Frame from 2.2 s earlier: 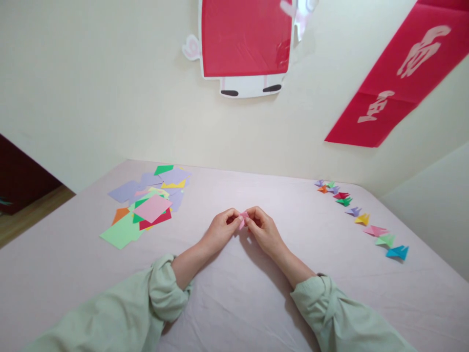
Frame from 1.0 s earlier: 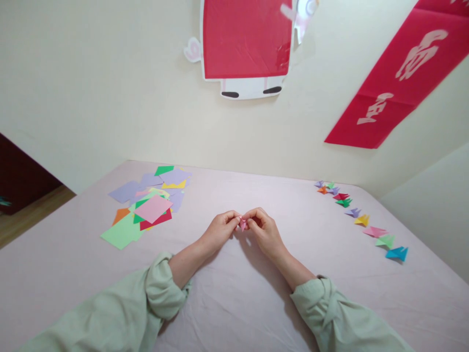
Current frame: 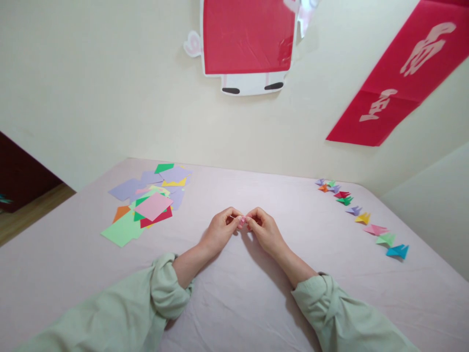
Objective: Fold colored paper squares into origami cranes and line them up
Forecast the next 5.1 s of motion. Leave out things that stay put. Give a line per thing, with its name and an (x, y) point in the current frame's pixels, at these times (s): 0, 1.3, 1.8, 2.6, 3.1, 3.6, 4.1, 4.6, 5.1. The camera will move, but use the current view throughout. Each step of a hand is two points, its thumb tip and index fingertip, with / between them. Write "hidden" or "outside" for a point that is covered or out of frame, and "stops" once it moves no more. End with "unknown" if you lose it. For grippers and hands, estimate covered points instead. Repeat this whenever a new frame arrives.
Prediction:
left hand: (245, 217)/(244, 222) (243, 221)/(246, 213) (243, 215)/(243, 219) (241, 215)/(240, 219) (241, 216)/(242, 217) (239, 215)/(241, 213) (243, 220)/(246, 218) (246, 224)/(248, 217) (244, 226)/(246, 224)

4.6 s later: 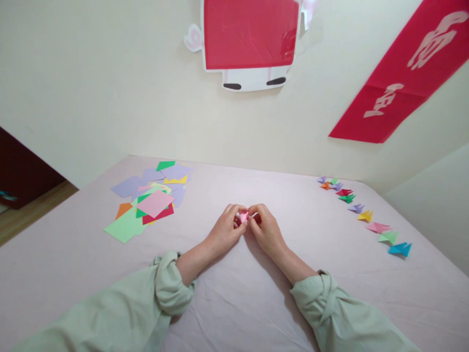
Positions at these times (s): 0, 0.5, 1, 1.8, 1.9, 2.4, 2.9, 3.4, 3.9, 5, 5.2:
pink origami paper crane: (244, 217) (244, 219) (246, 219) (243, 222) (243, 222) (244, 223) (244, 225) (242, 227) (244, 226) (242, 220) (243, 220)
left hand: (247, 221)/(250, 215) (246, 223)/(247, 221) (244, 222)/(243, 219) (244, 214)/(241, 222) (243, 213)/(241, 221) (243, 213)/(241, 219) (244, 214)/(241, 222) (245, 215)/(244, 219) stops

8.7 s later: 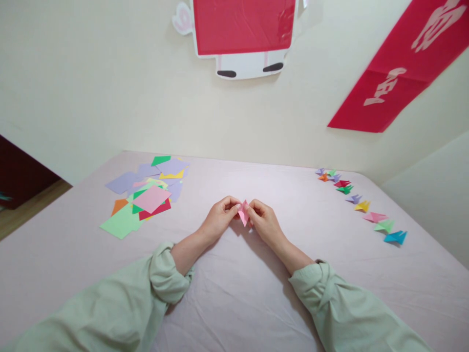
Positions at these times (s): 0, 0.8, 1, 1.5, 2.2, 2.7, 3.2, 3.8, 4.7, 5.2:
left hand: (243, 206)/(243, 209) (245, 209)/(245, 208) (243, 207)/(243, 206) (244, 208)/(242, 209) (245, 212)/(241, 211) (246, 213)/(243, 217) (247, 210)/(243, 219) (249, 212)/(245, 220) (235, 212)/(234, 211) (243, 213)/(241, 211)
right hand: (245, 204)/(249, 218) (245, 205)/(249, 218) (246, 205)/(251, 218) (245, 206)/(249, 218) (247, 207)/(247, 213) (248, 204)/(251, 214) (247, 205)/(249, 213) (251, 201)/(254, 210) (245, 207)/(242, 211) (249, 207)/(245, 205)

